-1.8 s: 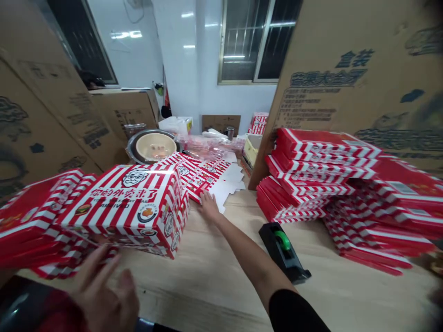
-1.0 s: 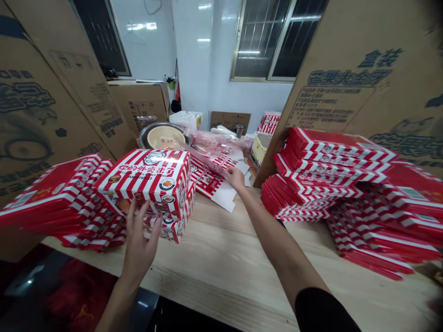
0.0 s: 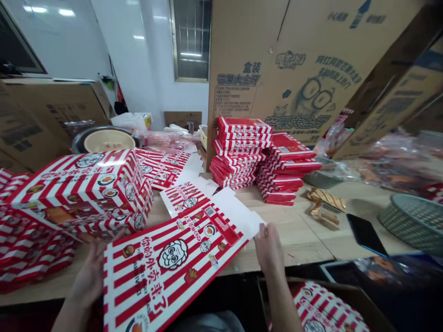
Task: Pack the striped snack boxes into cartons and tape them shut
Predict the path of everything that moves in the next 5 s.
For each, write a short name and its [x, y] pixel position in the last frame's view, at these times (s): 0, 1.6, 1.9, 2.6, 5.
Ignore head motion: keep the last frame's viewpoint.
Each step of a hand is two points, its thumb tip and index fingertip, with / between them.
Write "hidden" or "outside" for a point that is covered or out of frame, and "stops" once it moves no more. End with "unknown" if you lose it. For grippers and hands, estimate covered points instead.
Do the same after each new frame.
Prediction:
red-and-white striped carton with white interior: [176, 254] [170, 248] [169, 256] [181, 248] [189, 234]
right hand: [264, 224]/[273, 212] [247, 210]/[242, 196] [180, 251]/[175, 224] [198, 216]/[197, 191] [276, 199]/[234, 177]

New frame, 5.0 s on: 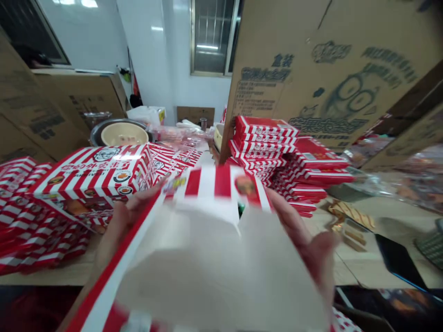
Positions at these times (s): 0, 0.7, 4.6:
red-and-white striped carton with white interior: [211, 254] [195, 255] [186, 248]
first bunch of striped snack boxes: [265, 130] [265, 130] [207, 248]
left hand: [125, 200]/[160, 209] [147, 233]/[157, 208] [196, 270]/[207, 232]
right hand: [322, 226]/[261, 187] outside [241, 251]/[235, 230]

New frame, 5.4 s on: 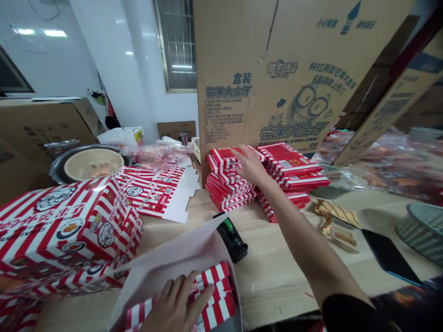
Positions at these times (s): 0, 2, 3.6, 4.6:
red-and-white striped carton with white interior: [181, 281] [172, 291] [169, 249] [169, 249]
first bunch of striped snack boxes: [190, 302] outside [189, 294] [189, 294]
second bunch of striped snack boxes: [234, 157] [177, 297] [180, 264] [180, 264]
third bunch of striped snack boxes: [230, 180] [230, 180] [238, 172] [328, 255]
left hand: [176, 316]/[209, 281] outside/[202, 297] [235, 199]/[251, 176] [299, 241]/[294, 206]
right hand: [237, 167]/[233, 152] [205, 225]/[207, 232] [249, 171]/[242, 173] [364, 285]/[353, 252]

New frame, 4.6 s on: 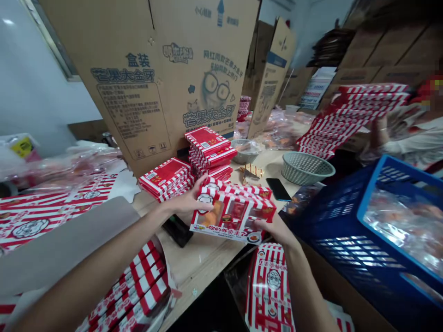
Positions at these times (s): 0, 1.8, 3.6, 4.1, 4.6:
red-and-white striped carton with white interior: [104, 272] [126, 324] [157, 272] [171, 272] [169, 273]
first bunch of striped snack boxes: [135, 304] [135, 304] [135, 304] outside outside
second bunch of striped snack boxes: [121, 279] [102, 330] [88, 327] [128, 312] [128, 308]
third bunch of striped snack boxes: [232, 209] [31, 237] [100, 261] [108, 256] [115, 246]
left hand: [211, 208]/[210, 180] [123, 266]/[123, 266] [80, 257]/[95, 245] [142, 330]/[140, 289] [150, 310]/[138, 281]
right hand: [252, 219]/[250, 199] [82, 247]/[99, 184] [133, 256]/[109, 218] [123, 256]/[115, 212] [131, 243]/[118, 206]

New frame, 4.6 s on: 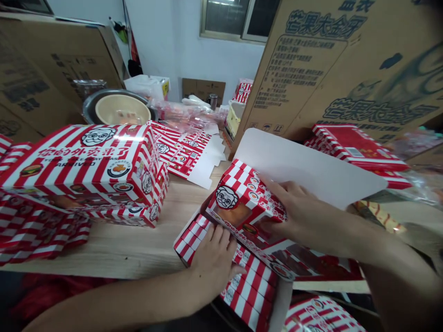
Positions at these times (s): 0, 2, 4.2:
red-and-white striped carton with white interior: [246, 249] [246, 233] [263, 242]
first bunch of striped snack boxes: [221, 281] [226, 299] [226, 299]
second bunch of striped snack boxes: [232, 258] [251, 284] [251, 284]
third bunch of striped snack boxes: [253, 210] [232, 210] [261, 225]
striped snack box with window: hidden [234, 234] [263, 252]
left hand: [243, 273]/[232, 240] [209, 196]/[219, 192] [253, 258]/[265, 214]
right hand: [266, 217]/[258, 175] [239, 212]/[228, 186] [290, 281]/[279, 223]

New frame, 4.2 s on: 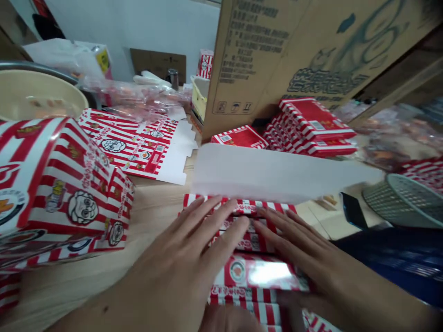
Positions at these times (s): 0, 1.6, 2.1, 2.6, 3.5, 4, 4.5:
red-and-white striped carton with white interior: [249, 258] [249, 258] [249, 258] [240, 289] [232, 264] [240, 255] [240, 261]
third bunch of striped snack boxes: [246, 235] [353, 243] [309, 228] [273, 274] [249, 261] [245, 256] [246, 257]
striped snack box with window: [253, 274] [269, 268] [267, 266] [388, 228] [233, 205] [242, 212] [249, 220]
left hand: [244, 308]/[249, 227] [262, 263]/[277, 212] [230, 222]/[250, 211] [234, 230]/[225, 212] [244, 250]/[237, 223] [202, 254]/[200, 236] [195, 244]/[197, 240]
right hand: [282, 286]/[264, 226] [292, 243]/[287, 213] [312, 298]/[300, 254] outside [266, 220]/[257, 195] [278, 215]/[255, 196] [253, 216]/[214, 215]

